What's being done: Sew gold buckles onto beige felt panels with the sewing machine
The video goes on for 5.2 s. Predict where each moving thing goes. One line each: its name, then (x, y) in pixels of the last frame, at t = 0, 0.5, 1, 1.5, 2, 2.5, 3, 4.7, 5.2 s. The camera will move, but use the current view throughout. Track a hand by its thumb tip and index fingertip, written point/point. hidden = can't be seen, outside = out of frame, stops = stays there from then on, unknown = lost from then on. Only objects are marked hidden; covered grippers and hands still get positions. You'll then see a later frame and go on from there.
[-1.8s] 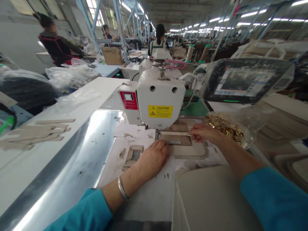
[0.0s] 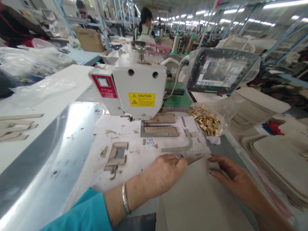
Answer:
beige felt panel: (202, 199) (213, 185) (185, 152) (169, 133) (165, 133) (166, 133) (166, 132) (163, 134) (163, 134)
left hand: (181, 170)/(182, 173) (184, 175)/(183, 157) (183, 189)/(186, 180) (165, 168)/(157, 149) (159, 161)/(161, 148) (159, 161)/(161, 148) (159, 160)/(161, 147) (130, 161)/(132, 149) (22, 140)/(17, 135)
right hand: (212, 172)/(209, 158) (225, 151)/(224, 148) unknown

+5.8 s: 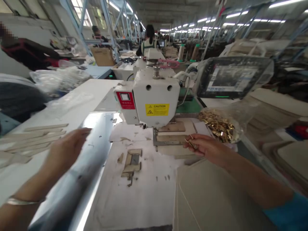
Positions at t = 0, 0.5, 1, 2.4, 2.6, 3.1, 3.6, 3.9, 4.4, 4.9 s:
beige strap: (111, 143) (176, 144) (180, 137) (176, 133) (176, 133) stops
gold buckle: (190, 142) (180, 141) (186, 135) (186, 131) (185, 130) (185, 130) (188, 131) (187, 133) (188, 131) (189, 132)
left hand: (85, 137)/(90, 132) (171, 148)/(175, 146) (183, 149)/(179, 134) (179, 143)/(174, 132) (177, 144)/(172, 133) (179, 144)/(174, 135) (170, 144)/(166, 135) stops
right hand: (190, 141)/(187, 140) (183, 146)/(175, 140) (182, 136)/(188, 139) (181, 132)/(187, 132) (183, 132)/(187, 132) (181, 132)/(187, 133) (182, 132)/(192, 133) (182, 134)/(191, 134) (184, 131)/(189, 130) (185, 131)/(190, 129)

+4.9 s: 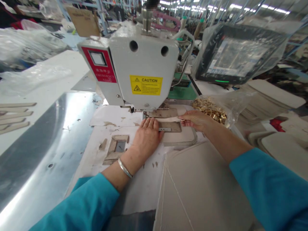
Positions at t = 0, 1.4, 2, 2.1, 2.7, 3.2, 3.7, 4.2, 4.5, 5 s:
beige felt panel: (171, 128) (171, 127) (172, 126) (171, 127) (161, 127) (143, 127) (149, 124) (165, 124) (170, 124) (171, 126)
beige strap: (166, 119) (165, 120) (165, 119) (165, 120) (156, 120) (138, 119) (144, 117) (159, 117) (163, 117) (164, 119)
gold buckle: (182, 119) (180, 120) (183, 118) (185, 118) (172, 120) (156, 119) (161, 116) (176, 118) (180, 118) (181, 120)
left hand: (161, 131)/(157, 123) (175, 132)/(168, 121) (161, 132)/(158, 123) (161, 132)/(158, 123) (151, 132)/(148, 125) (135, 131)/(130, 127) (137, 130)/(136, 121) (148, 137)/(150, 127) (154, 140)/(157, 130) (162, 149)/(164, 141)
right hand: (178, 118)/(183, 116) (179, 120)/(181, 120) (180, 120)/(182, 121) (180, 120)/(182, 122) (171, 120)/(173, 121) (155, 120)/(156, 121) (161, 117)/(161, 117) (175, 117)/(177, 117) (179, 117)/(181, 118) (178, 120)/(181, 120)

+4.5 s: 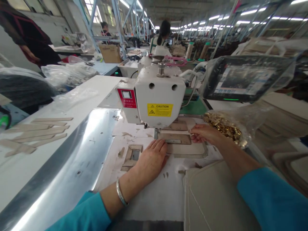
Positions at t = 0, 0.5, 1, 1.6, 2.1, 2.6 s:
beige felt panel: (180, 139) (182, 142) (222, 130) (262, 156) (282, 180) (299, 195)
beige strap: (174, 132) (175, 133) (212, 127) (249, 151) (269, 173) (283, 186)
gold buckle: (191, 133) (192, 135) (243, 114) (296, 119) outside outside
left hand: (166, 155)/(168, 145) (173, 164)/(175, 157) (178, 164)/(178, 156) (241, 194)/(234, 168) outside/(251, 200) outside/(253, 217)
right hand: (190, 132)/(192, 133) (189, 135)/(192, 136) (230, 118)/(233, 118) (277, 127)/(279, 123) (304, 142)/(306, 134) outside

